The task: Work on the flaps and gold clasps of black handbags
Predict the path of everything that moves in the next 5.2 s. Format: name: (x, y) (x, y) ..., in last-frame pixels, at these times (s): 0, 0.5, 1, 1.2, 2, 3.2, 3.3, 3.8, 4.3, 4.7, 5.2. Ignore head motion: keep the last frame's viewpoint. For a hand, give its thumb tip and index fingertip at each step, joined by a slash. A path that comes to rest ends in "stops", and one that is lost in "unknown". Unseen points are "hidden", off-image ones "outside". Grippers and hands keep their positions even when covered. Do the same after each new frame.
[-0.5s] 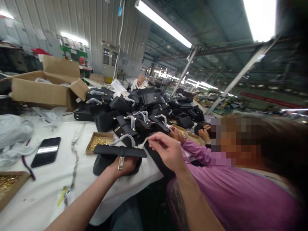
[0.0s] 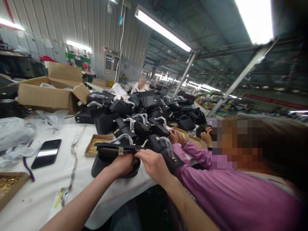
black handbag with gold clasp: (116, 159) (116, 157) (116, 164) (115, 167) (115, 167) (124, 185) (123, 183) (119, 181) (114, 175) (111, 177) (109, 181)
left hand: (136, 160)/(137, 161) (137, 162)/(136, 165) (138, 160)/(137, 160) (139, 164)/(136, 163) (139, 161)/(136, 165) (146, 169)/(139, 173) (145, 168)/(138, 172) (141, 167)/(137, 171) (131, 173)/(131, 177) (130, 176)/(129, 180) (130, 180)/(131, 183)
right hand: (142, 157)/(134, 157) (140, 150)/(135, 153) (144, 156)/(142, 157) (144, 167)/(139, 166) (152, 161)/(147, 160) (148, 184)/(145, 180) (149, 182)/(145, 178) (150, 162)/(147, 160) (140, 167)/(135, 168) (137, 165)/(132, 165) (134, 164)/(131, 169)

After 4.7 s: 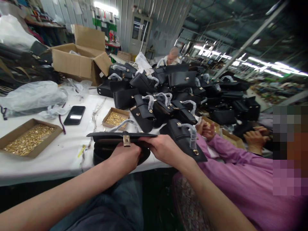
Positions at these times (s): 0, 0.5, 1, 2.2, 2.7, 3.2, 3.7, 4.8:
black handbag with gold clasp: (121, 149) (120, 151) (119, 154) (118, 154) (118, 155) (117, 153) (118, 152) (117, 155)
left hand: (140, 154)/(138, 156) (139, 157)/(140, 160) (138, 158)/(141, 156) (137, 161)/(140, 160) (137, 162)/(140, 160) (137, 162)/(139, 161) (137, 162)/(139, 162) (137, 158)/(138, 158)
right hand: (149, 145)/(144, 144) (146, 143)/(142, 147) (145, 145)/(140, 147) (145, 151)/(142, 155) (147, 150)/(144, 156) (144, 151)/(144, 158) (146, 153)/(144, 157) (144, 150)/(142, 155)

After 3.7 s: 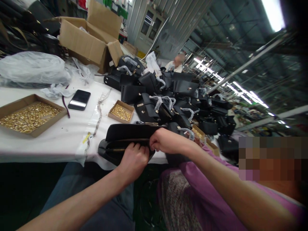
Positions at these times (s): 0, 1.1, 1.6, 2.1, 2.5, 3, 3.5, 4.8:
black handbag with gold clasp: (128, 144) (127, 146) (127, 145) (129, 144) (131, 139) (137, 149) (141, 176) (138, 210)
left hand: (145, 155)/(147, 155) (146, 151)/(146, 151) (147, 149)/(146, 147) (147, 149)/(149, 148) (145, 123)/(156, 105) (141, 128)/(137, 129) (127, 171)/(124, 165) outside/(126, 198)
right hand: (156, 148)/(153, 151) (154, 145)/(151, 149) (154, 147)/(152, 150) (157, 150)/(153, 150) (158, 156)/(151, 153) (162, 149)/(158, 151) (158, 150)/(152, 150) (141, 175)/(139, 176)

